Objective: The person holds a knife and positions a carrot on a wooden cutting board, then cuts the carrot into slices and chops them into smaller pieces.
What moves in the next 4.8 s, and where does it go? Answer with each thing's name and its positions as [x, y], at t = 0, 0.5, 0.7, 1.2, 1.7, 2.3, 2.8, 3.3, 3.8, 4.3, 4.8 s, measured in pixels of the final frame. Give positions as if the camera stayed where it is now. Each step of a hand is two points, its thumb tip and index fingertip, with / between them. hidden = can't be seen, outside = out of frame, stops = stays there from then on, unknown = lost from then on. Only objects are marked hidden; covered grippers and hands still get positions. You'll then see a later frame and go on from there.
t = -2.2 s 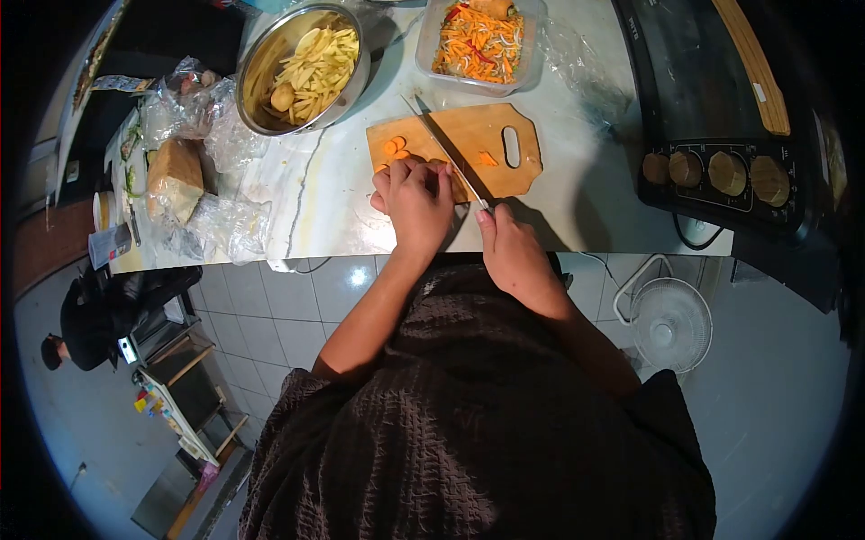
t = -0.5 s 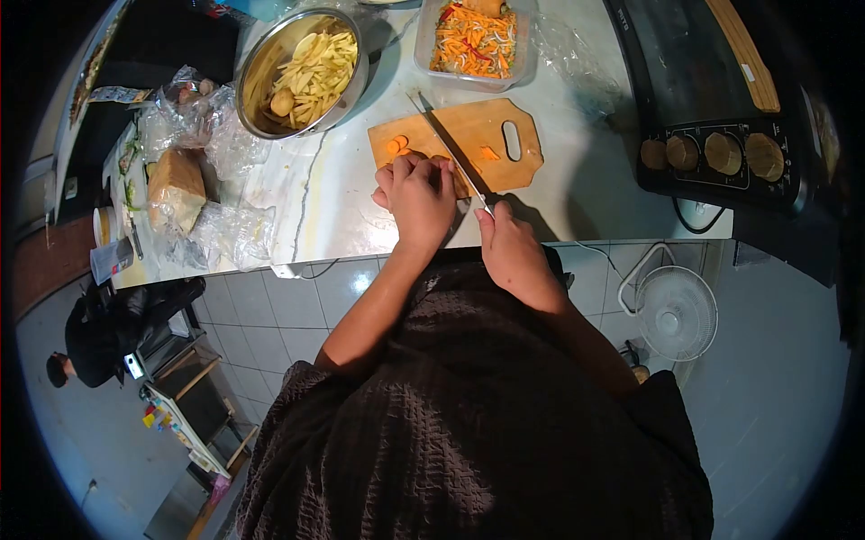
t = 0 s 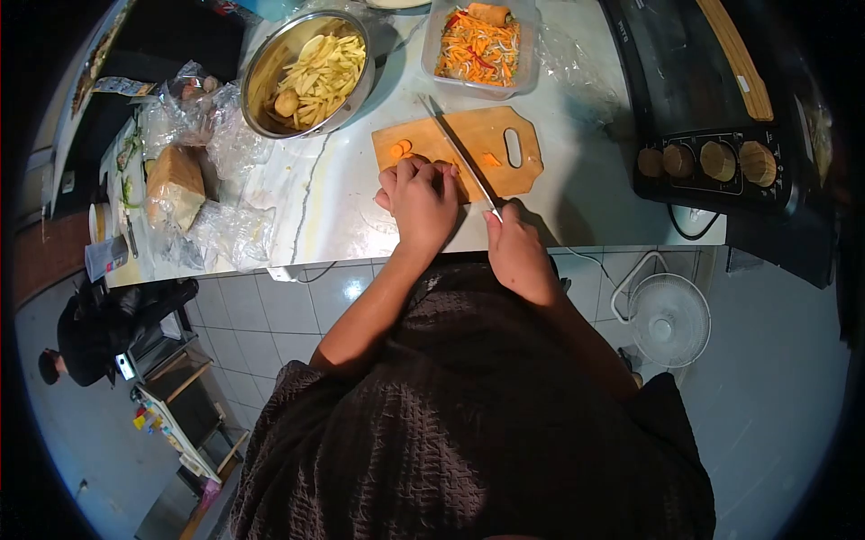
kitchen knife: [464, 162] [458, 162] [459, 163] [473, 165] [465, 167] [460, 164] [469, 164] [474, 163] [471, 170] [459, 168] [487, 166]
carrot piece: [442, 167] [441, 169] [441, 168] [443, 165] [440, 168] [441, 166] [441, 164] [407, 160] [387, 169] [389, 203] hidden
bunch of carrot slices: hidden hidden hidden hidden hidden hidden hidden [419, 188] [419, 188] [419, 188] [453, 171]
right hand: [489, 210]/[504, 219] [484, 215]/[497, 225] [484, 213]/[496, 221] [496, 215]/[510, 225] [491, 214]/[506, 226] [488, 213]/[503, 221] [495, 213]/[511, 221] [500, 213]/[514, 222] [501, 216]/[515, 224] [492, 214]/[507, 217] [513, 209]/[525, 213]

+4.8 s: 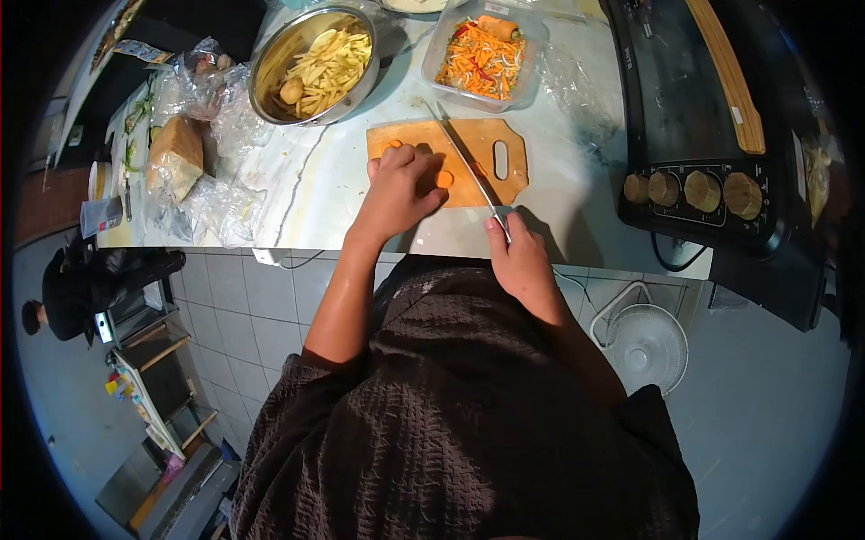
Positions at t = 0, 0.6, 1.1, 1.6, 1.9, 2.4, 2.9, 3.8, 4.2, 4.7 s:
kitchen knife: [472, 174] [454, 168] [444, 171] [446, 170] [446, 170] [443, 168] [450, 175] [479, 188] [487, 192] [525, 188]
bunch of carrot slices: [435, 174] [433, 175] [419, 166] [432, 174] [432, 174] [429, 173] [426, 182] hidden hidden [494, 184]
left hand: [442, 189]/[437, 167] [437, 187]/[429, 172] [422, 162]/[414, 164] [439, 154]/[425, 160] [434, 149]/[420, 156] [431, 149]/[418, 154] [437, 187]/[424, 171] [475, 197]/[479, 180] [464, 173]/[461, 157] [486, 187]/[485, 172]
right hand: [492, 219]/[504, 224] [484, 223]/[495, 229] [473, 224]/[487, 229] [471, 220]/[487, 228] [470, 218]/[484, 227] [463, 211]/[481, 220] [476, 222]/[492, 230] [513, 221]/[530, 220] [515, 226]/[532, 225] [541, 225]/[547, 226]

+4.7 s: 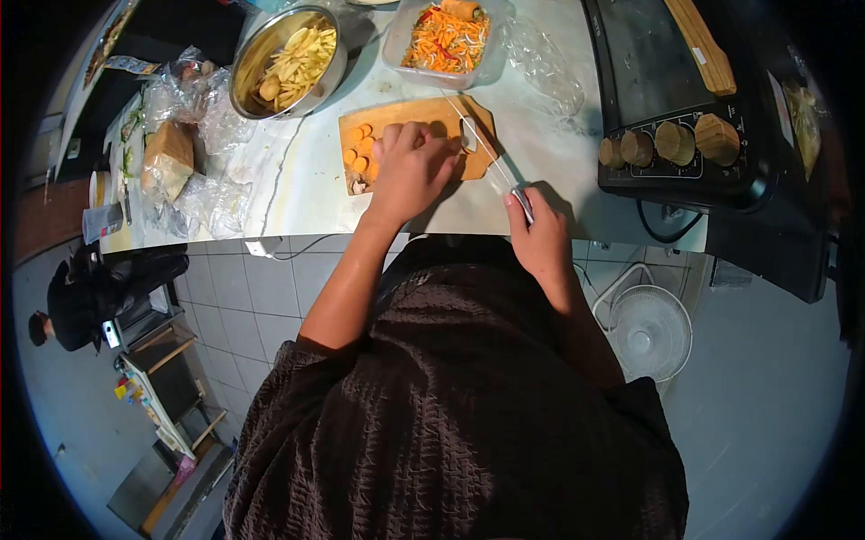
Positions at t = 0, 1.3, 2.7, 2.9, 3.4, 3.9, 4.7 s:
kitchen knife: [492, 158] [469, 156] [435, 159] [432, 156] [426, 151] stops
bunch of carrot slices: [450, 153] [420, 153] stops
left hand: [451, 160]/[449, 146] [417, 166]/[409, 143] [417, 155]/[405, 153] stops
right hand: [509, 193]/[519, 195] [508, 203]/[515, 205] [462, 210]/[474, 218] [458, 208]/[470, 216] [450, 205]/[464, 217] [448, 204]/[462, 215] [444, 191]/[460, 202]

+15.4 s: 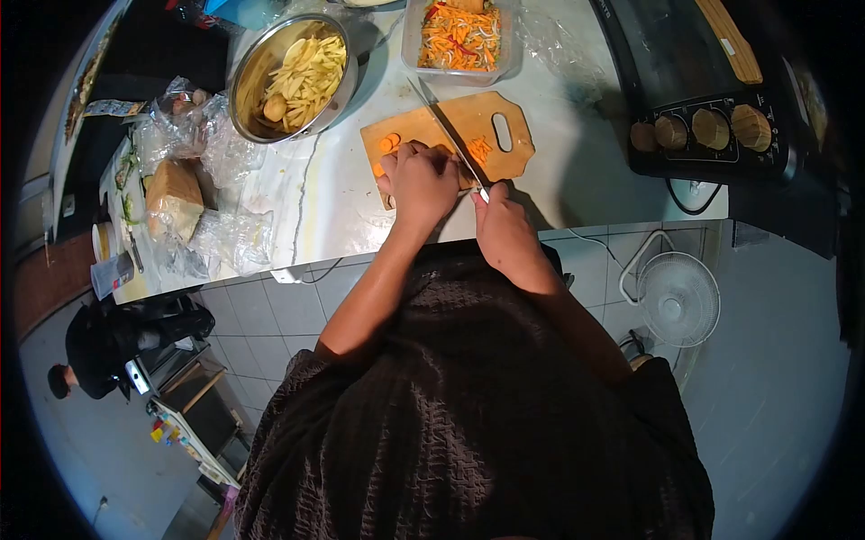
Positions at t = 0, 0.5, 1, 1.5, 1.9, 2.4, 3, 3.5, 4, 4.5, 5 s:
kitchen knife: [453, 144] [466, 148] [463, 146] [459, 146] [457, 146] [459, 146] [468, 164] [458, 154] [450, 162] [441, 156] [439, 155]
left hand: [453, 159]/[444, 157] [459, 157]/[447, 157] [452, 156]/[442, 157] [454, 157]/[443, 155] [455, 156]/[442, 155] [445, 162]/[441, 160] [471, 175]/[474, 158] [422, 164]/[415, 158] [437, 170]/[429, 165] stops
right hand: [475, 195]/[494, 198] [490, 196]/[507, 198] [486, 194]/[503, 198] [484, 194]/[501, 200] [483, 192]/[501, 197] [498, 191]/[516, 193] [496, 194]/[515, 188] [496, 196]/[508, 197] [489, 206]/[503, 210] [479, 198]/[494, 205] [476, 200]/[491, 207]

